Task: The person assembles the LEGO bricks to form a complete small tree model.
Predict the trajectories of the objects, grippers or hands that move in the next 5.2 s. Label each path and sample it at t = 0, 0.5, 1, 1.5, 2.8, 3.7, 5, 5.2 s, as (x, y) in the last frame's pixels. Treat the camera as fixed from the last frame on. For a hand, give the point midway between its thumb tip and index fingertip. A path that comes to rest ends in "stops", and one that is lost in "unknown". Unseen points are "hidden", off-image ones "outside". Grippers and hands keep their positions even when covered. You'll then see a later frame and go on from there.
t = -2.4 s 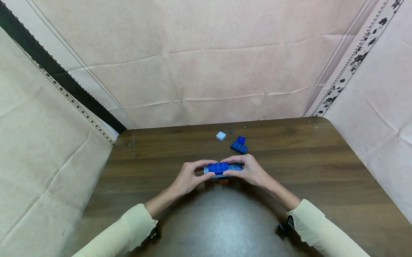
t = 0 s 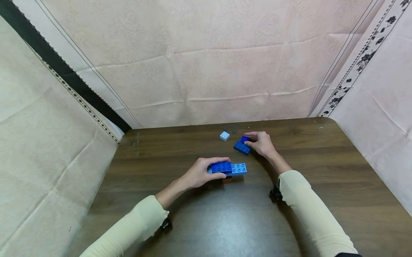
dark blue square LEGO brick: (245, 140) (247, 141) (242, 151) (238, 164) (237, 167) stops
right hand: (244, 138) (246, 138) (240, 151) (237, 164) (233, 167) stops

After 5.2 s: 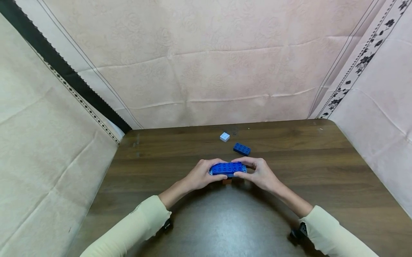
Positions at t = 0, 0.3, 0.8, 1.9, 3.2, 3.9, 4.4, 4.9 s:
blue rectangular LEGO brick: (242, 149) (242, 149) (242, 149) (242, 149) (242, 153) (236, 152) (228, 164) (227, 165)
right hand: (232, 169) (232, 168) (238, 149) (242, 147) (242, 152) (237, 153) (230, 163) (230, 164)

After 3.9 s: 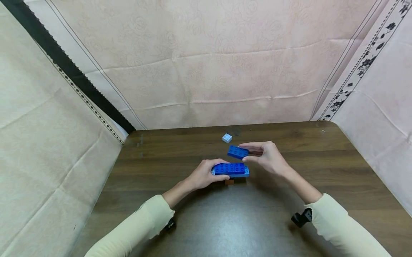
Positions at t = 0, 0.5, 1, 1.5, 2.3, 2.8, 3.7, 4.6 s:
blue rectangular LEGO brick: (238, 152) (231, 163) (230, 164) stops
left hand: (228, 171) (228, 170) (228, 170) (228, 171) (227, 171) (224, 160) (224, 165) (224, 165)
right hand: (240, 154) (233, 163) stops

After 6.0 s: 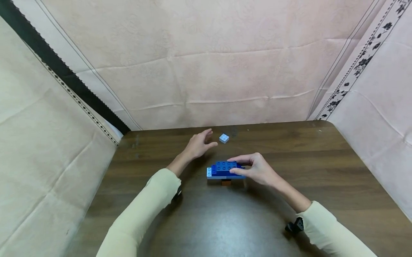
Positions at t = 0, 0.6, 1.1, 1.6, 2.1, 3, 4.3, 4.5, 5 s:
pale blue square LEGO brick: (224, 138) (224, 138) (224, 138) (224, 139) (221, 142) (218, 153) (224, 166) stops
left hand: (214, 136) (219, 134) (222, 135) (224, 138) (221, 140) (218, 152) (223, 165) stops

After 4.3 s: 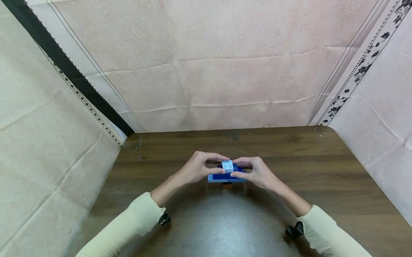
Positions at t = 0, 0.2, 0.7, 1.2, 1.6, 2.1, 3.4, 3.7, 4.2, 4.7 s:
pale blue square LEGO brick: (227, 166) (228, 166) (228, 167) (227, 166) (228, 166) (228, 166) (228, 166) (228, 166) (228, 166) (228, 157)
left hand: (226, 167) (226, 166) (226, 168) (226, 168) (225, 167) (224, 167) (212, 175) (211, 176) (210, 176) (210, 172)
right hand: (229, 170) (229, 170) (230, 170) (229, 168) (229, 168) (229, 168) (239, 175) (240, 176) (241, 176) (241, 171)

